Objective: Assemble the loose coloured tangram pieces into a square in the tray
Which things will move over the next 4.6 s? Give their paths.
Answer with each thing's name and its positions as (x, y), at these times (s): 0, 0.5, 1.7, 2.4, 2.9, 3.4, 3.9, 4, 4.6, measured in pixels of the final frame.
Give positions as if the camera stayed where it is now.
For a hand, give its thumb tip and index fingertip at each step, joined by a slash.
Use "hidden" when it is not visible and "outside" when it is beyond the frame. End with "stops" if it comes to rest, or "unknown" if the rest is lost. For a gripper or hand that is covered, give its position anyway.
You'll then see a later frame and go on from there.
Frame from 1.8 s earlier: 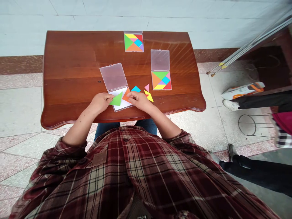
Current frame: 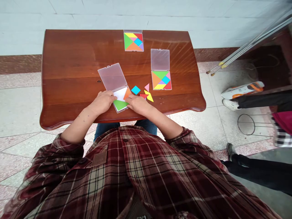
large green triangle: (120, 105) (120, 106) (122, 106) (121, 104) (121, 101) (119, 97) stops
left hand: (114, 100)/(117, 101) (113, 100)/(115, 102) (119, 110)/(118, 105) (117, 107)/(119, 103) (117, 104)/(120, 101) (125, 107)/(119, 99) (120, 103)/(119, 95) (119, 103)/(118, 94) (120, 94)/(122, 91)
right hand: (128, 105)/(127, 104) (129, 104)/(127, 106) (133, 102)/(129, 99) stops

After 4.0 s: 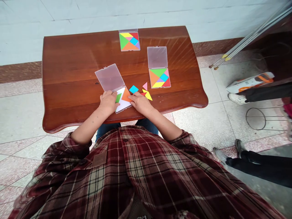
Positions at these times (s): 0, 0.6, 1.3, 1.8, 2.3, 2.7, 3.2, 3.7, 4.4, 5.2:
large green triangle: (118, 97) (120, 97) (122, 96) (119, 93) (121, 92) (120, 93) (119, 94) (119, 93) stops
left hand: (118, 103)/(116, 95) (119, 94)/(120, 92) (121, 102)/(119, 98) (117, 98)/(116, 98) (116, 98)/(118, 95) (114, 98)/(116, 96) (111, 98)/(113, 97) (110, 97)/(113, 94) (118, 98)/(119, 98) (119, 97)/(119, 98)

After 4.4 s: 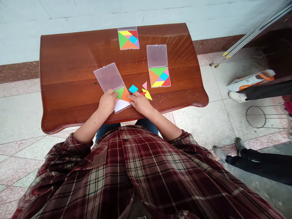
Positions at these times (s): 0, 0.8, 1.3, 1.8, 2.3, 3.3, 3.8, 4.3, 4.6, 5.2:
left hand: (117, 98)/(118, 98) (118, 97)/(119, 98) (115, 97)/(119, 95) (115, 97)/(119, 95) (114, 98)/(119, 95) (114, 98)/(119, 95) (111, 100)/(116, 95) (104, 102)/(107, 98) stops
right hand: (132, 101)/(127, 98) (131, 101)/(128, 98) (130, 100)/(128, 98) (130, 100)/(128, 97) (133, 103)/(130, 99) (130, 101)/(130, 97) (147, 93)/(144, 90) (154, 92)/(151, 89) (147, 99)/(148, 92) (147, 97)/(148, 94)

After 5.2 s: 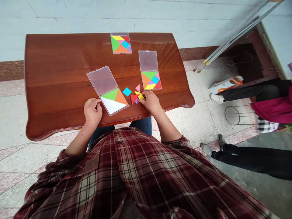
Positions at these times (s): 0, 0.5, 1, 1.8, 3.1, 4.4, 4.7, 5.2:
yellow parallelogram: (140, 96) (142, 97) (127, 100) (104, 103) stops
medium red triangle: (134, 99) (134, 99) (134, 99) (134, 99) (130, 99) (130, 98) (128, 96) (126, 95)
right hand: (140, 100)/(141, 96) (143, 101)/(145, 99) (130, 105)/(131, 102) (112, 106)/(111, 104) (131, 100)/(127, 98) (133, 101)/(133, 97) (133, 100)/(130, 96) (130, 98)/(127, 94)

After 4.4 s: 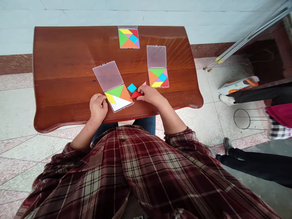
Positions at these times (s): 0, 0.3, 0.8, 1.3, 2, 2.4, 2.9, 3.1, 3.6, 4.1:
medium red triangle: (136, 95) (133, 93) (132, 92) (134, 90) (146, 87) (145, 90) (135, 91) (119, 103) (116, 105) (122, 100)
right hand: (138, 99)/(138, 94) (138, 97)/(135, 93) (135, 95)/(132, 91) (139, 90)/(136, 91) (149, 90)/(146, 89) (147, 93)/(145, 92) (137, 95)/(135, 93) (122, 105)/(120, 100) (119, 106)/(119, 105) (127, 102)/(124, 102)

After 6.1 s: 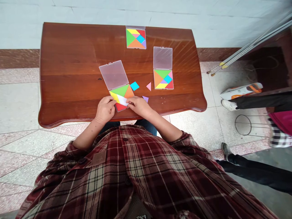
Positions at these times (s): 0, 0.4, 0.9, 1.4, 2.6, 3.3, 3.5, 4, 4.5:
blue square: (135, 86) (135, 86) (135, 86) (135, 86) (135, 86) (133, 87) (136, 87) (127, 100) (125, 102)
left hand: (112, 106)/(117, 103) (112, 105)/(117, 103) (112, 105)/(117, 103) (113, 107)/(118, 108) (115, 112)/(119, 113) stops
right hand: (129, 105)/(125, 105) (127, 107)/(125, 107) (128, 106)/(125, 107) (126, 107)/(123, 108) (150, 98)/(147, 96) (137, 89)/(131, 85) (136, 90)/(134, 85) (128, 103)/(129, 97) (127, 104)/(127, 99)

